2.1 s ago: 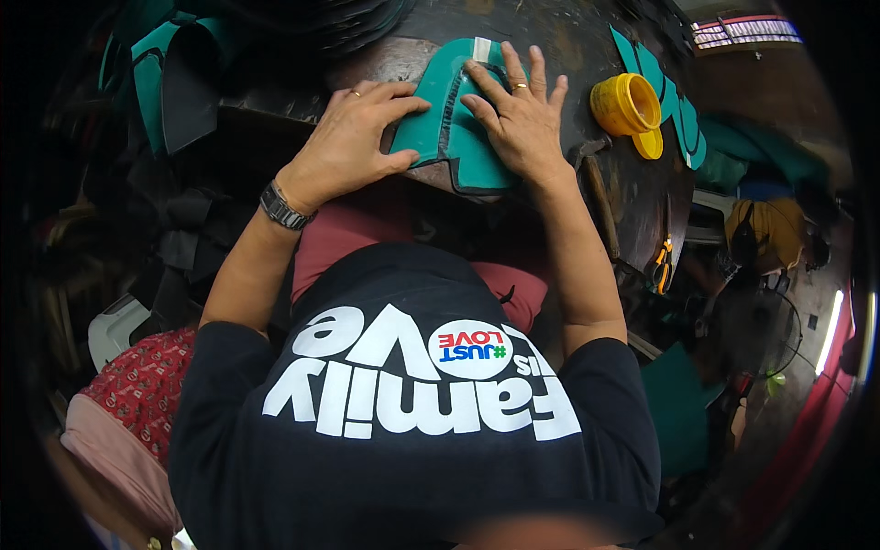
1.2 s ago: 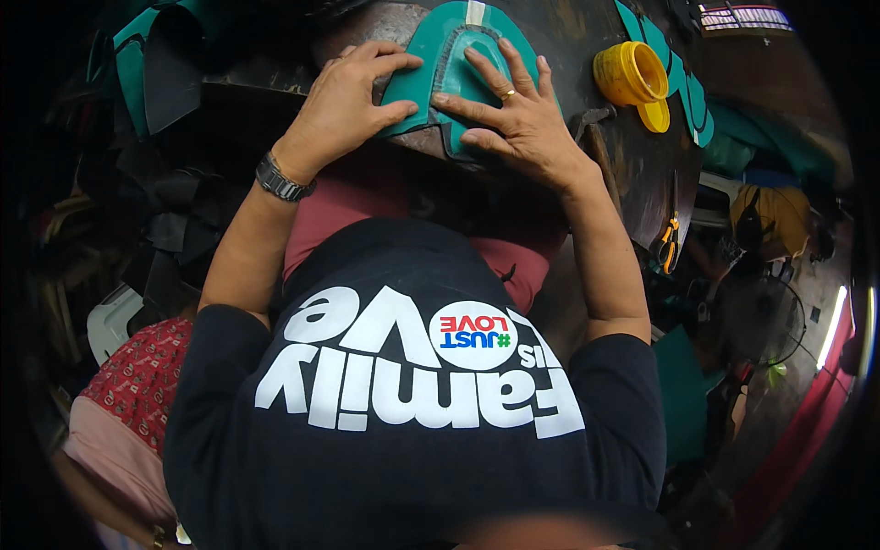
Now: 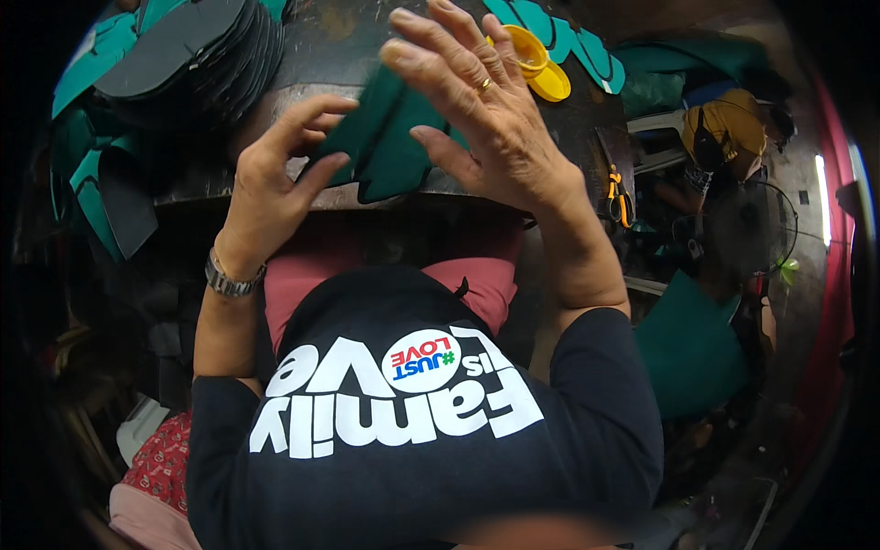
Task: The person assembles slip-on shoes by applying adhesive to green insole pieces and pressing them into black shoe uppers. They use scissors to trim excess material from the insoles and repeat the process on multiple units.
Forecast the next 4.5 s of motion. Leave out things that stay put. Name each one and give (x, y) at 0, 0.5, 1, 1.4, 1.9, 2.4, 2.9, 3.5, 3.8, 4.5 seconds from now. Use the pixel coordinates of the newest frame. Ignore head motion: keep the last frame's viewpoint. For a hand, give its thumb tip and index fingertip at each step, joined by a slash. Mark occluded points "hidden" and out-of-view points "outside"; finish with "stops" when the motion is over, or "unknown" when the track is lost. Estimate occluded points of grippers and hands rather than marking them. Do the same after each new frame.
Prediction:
green shoe vamp piece with black seam: (389, 135) (638, 94) (602, 109) (607, 116) stops
green shoe vamp piece with black seam: hidden hidden hidden hidden hidden hidden (354, 84) (374, 163) (370, 167) (377, 160)
left hand: (336, 158)/(348, 102) (334, 132)/(331, 88) (352, 162)/(352, 140) (340, 180)/(345, 164) (198, 80)/(186, 58) (196, 53)/(220, 40) (237, 95)/(206, 62) (333, 176)/(331, 148) (327, 178)/(323, 151) (319, 172)/(322, 147)
right hand: (416, 134)/(367, 67) (658, 121)/(694, 117) (631, 134)/(665, 124) (511, 48)/(527, 49) (521, 49)/(553, 66) (479, 126)/(484, 111) (588, 91)/(568, 61) (385, 142)/(403, 108) (381, 152)/(417, 107) (349, 215)/(341, 157)

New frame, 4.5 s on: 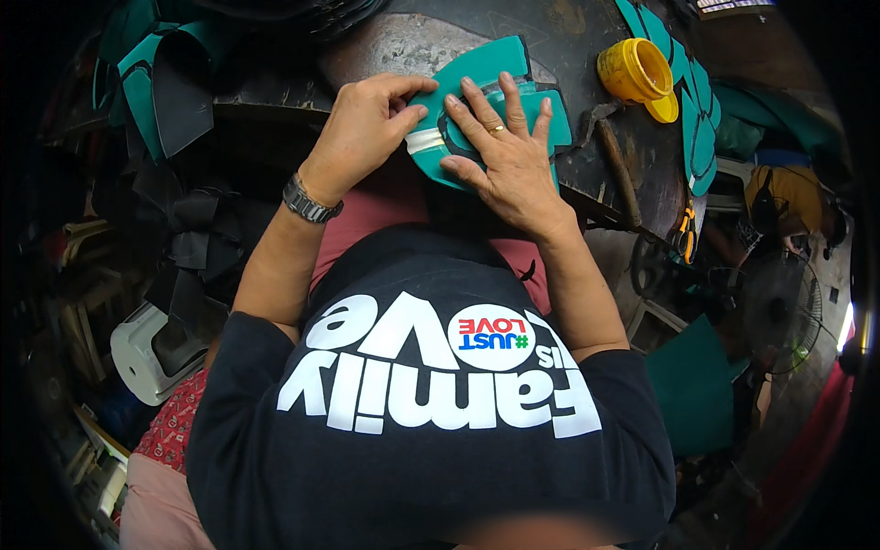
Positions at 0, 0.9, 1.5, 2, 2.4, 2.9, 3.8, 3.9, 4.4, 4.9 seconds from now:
green shoe vamp piece with black seam: (488, 117) (484, 133) (483, 123) (463, 95) (459, 93) (465, 90) (522, 107) (542, 151) (713, 173) (703, 149)
left hand: (422, 110)/(431, 84) (466, 38)/(484, 13) (432, 172)/(420, 149) (400, 91)/(417, 68) (403, 76)/(415, 55) (403, 74)/(412, 54) (437, 86)/(488, 53) (481, 113)/(550, 100) (509, 131)/(534, 105) (643, 147)/(655, 133)
right hand: (442, 164)/(448, 101) (589, 79)/(559, 57) (670, 46)/(673, 70) (482, 67)/(478, 42) (460, 85)/(472, 32) (439, 133)/(430, 76) (581, 102)/(641, 14) (622, 136)/(651, 46) (735, 221)/(760, 227) (712, 197)/(730, 213)

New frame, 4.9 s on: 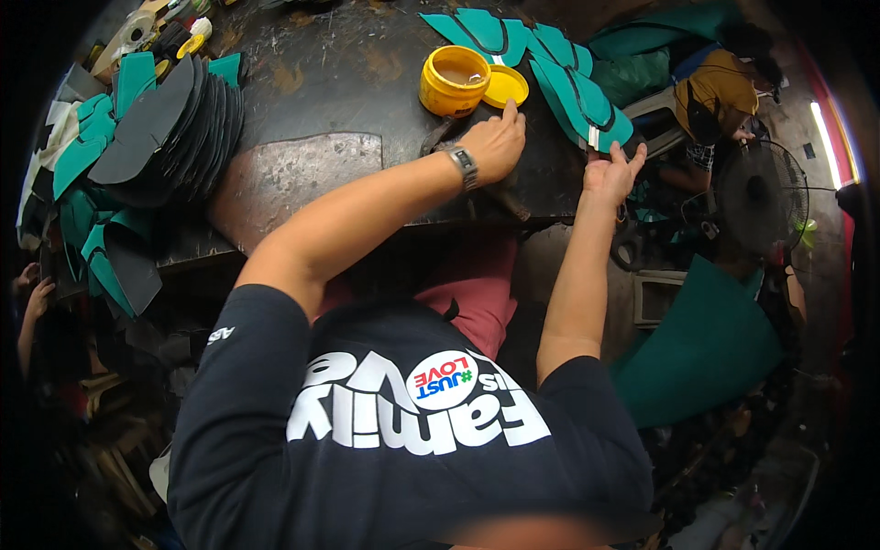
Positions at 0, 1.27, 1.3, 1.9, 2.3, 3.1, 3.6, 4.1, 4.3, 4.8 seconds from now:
green shoe vamp piece with black seam: (582, 103) (509, 94) stops
yellow jar lid: (505, 87) (313, 82) stops
black loafer upper with green lining: hidden hidden hidden (174, 540) (174, 540) (174, 540) (34, 352) (245, 254) (331, 211) (338, 188)
left hand: (507, 142)/(513, 121) (301, 126)/(302, 108) (300, 139)/(300, 118) (79, 361)/(58, 354) (106, 451)/(86, 478) (125, 420)/(114, 392) unknown
right hand: (613, 142)/(644, 145) (501, 99)/(560, 61) (488, 98)/(551, 55) (343, 127)/(380, 51) (241, 233)/(260, 109) (168, 336)/(111, 221) (228, 246)/(248, 106) (462, 153)/(554, 112) (509, 154)/(574, 120) (368, 86)/(375, 23)

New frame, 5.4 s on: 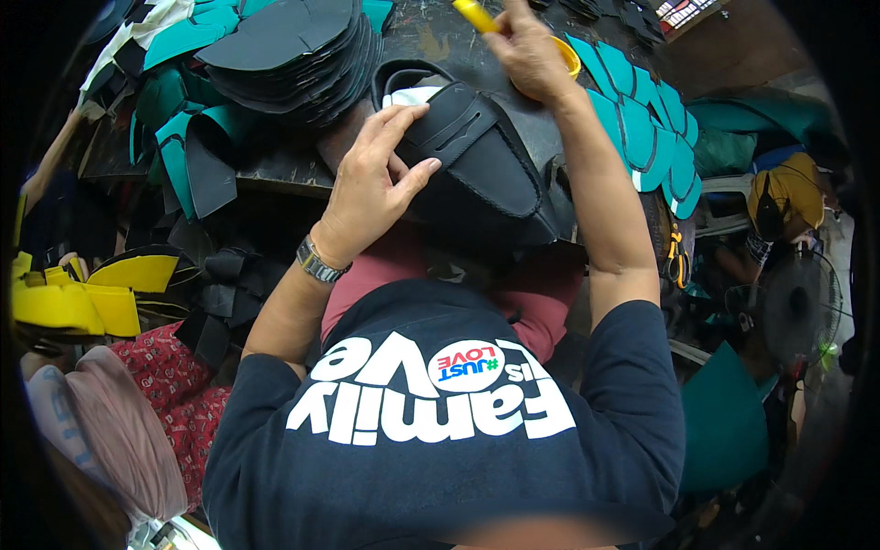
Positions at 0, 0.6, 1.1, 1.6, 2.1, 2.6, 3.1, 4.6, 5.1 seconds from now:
yellow jar lid: (476, 15) (551, 51) (540, 46) (556, 53) stops
black loafer upper with green lining: (465, 154) (465, 162) (456, 156) (466, 162) (463, 172) (465, 173) (461, 177) (486, 172) (488, 170)
orange and black scissors: (677, 247) (677, 247) (677, 247) (677, 247) (671, 251) (565, 253) (527, 208) (524, 255) (522, 246)
left hand: (431, 164)/(425, 112) (443, 117)/(431, 87) (456, 95)/(460, 73) (429, 95)/(435, 56) (513, 117)/(517, 86) (493, 114)/(499, 85) (491, 111)/(502, 83) (439, 182)/(430, 168) (444, 181)/(440, 174)
right hand: (502, 39)/outside (569, 39)/(588, 11) (516, 45)/(531, 42) (636, 124)/(663, 97) (675, 271)/(688, 237) (554, 277)/(598, 226) (527, 242)/(555, 182) (557, 286)/(547, 248) (557, 267)/(549, 245)

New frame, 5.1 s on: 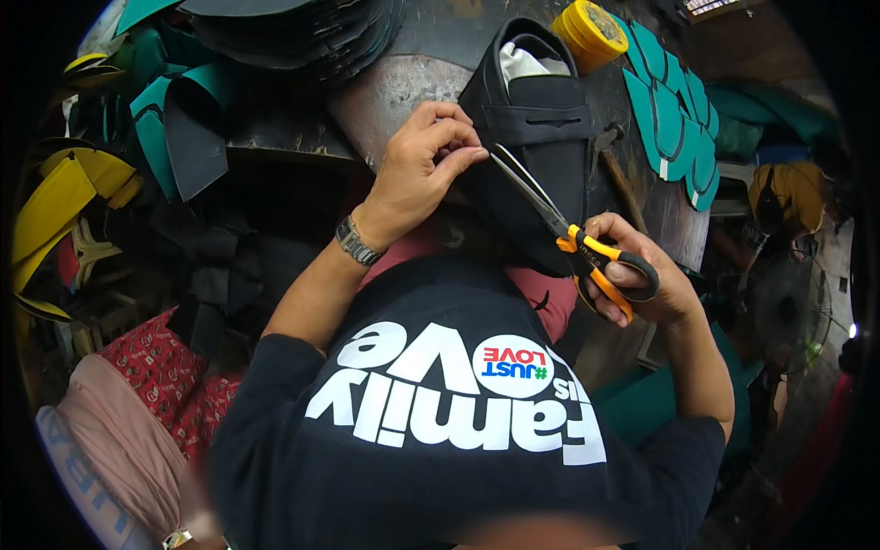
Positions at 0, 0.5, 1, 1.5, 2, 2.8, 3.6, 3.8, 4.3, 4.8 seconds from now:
black loafer upper with green lining: (529, 148) (529, 143) (538, 146) (564, 137) (498, 112) (543, 125) (531, 126) (527, 139) (535, 149) (523, 135)
orange and black scissors: (573, 241) (560, 229) (629, 222) (644, 230) (623, 215) (711, 129) (670, 142) (669, 140) (656, 134) (656, 196)
left hand: (479, 155)/(474, 148) (479, 167)/(475, 162) (495, 79)/(505, 57) (551, 50)/(557, 30) (426, 83)/(434, 46) (425, 12)/outside (521, 68)/(508, 48) (531, 191)/(548, 178) (564, 87)/(595, 61) (561, 54)/(600, 49)
right hand: (608, 267)/(590, 236) (589, 251)/(584, 228) (627, 263)/(638, 229) (637, 256)/(645, 234) (606, 251)/(630, 215) (645, 145)/(694, 116) (606, 153)/(675, 127) (608, 151)/(670, 127) (605, 153)/(662, 124) (650, 230)/(689, 187)

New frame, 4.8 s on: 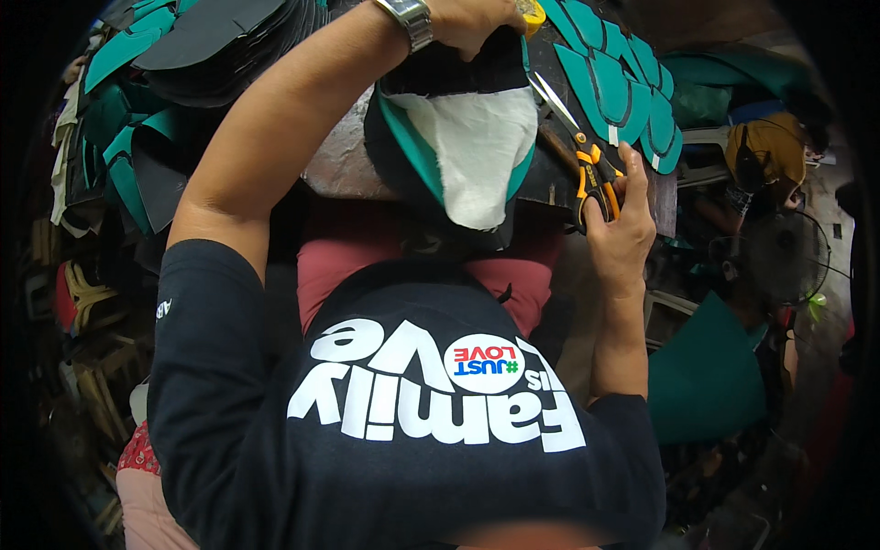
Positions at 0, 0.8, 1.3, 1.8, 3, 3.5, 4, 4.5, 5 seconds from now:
orange and black scissors: (587, 154) (584, 138) (584, 130) (584, 125) (578, 133) (582, 129) (577, 125) (577, 116) (575, 126)
left hand: (473, 41)/(513, 28) (461, 52)/(507, 50) (460, 47)/(506, 41) stops
right hand: (598, 195)/(627, 140) (610, 180)/(601, 106) (615, 170)/(602, 96) (618, 163)/(601, 89) (605, 167)/(597, 96) (614, 166)/(599, 95) (611, 161)/(590, 94) (609, 149)/(588, 75) (599, 163)/(599, 88)

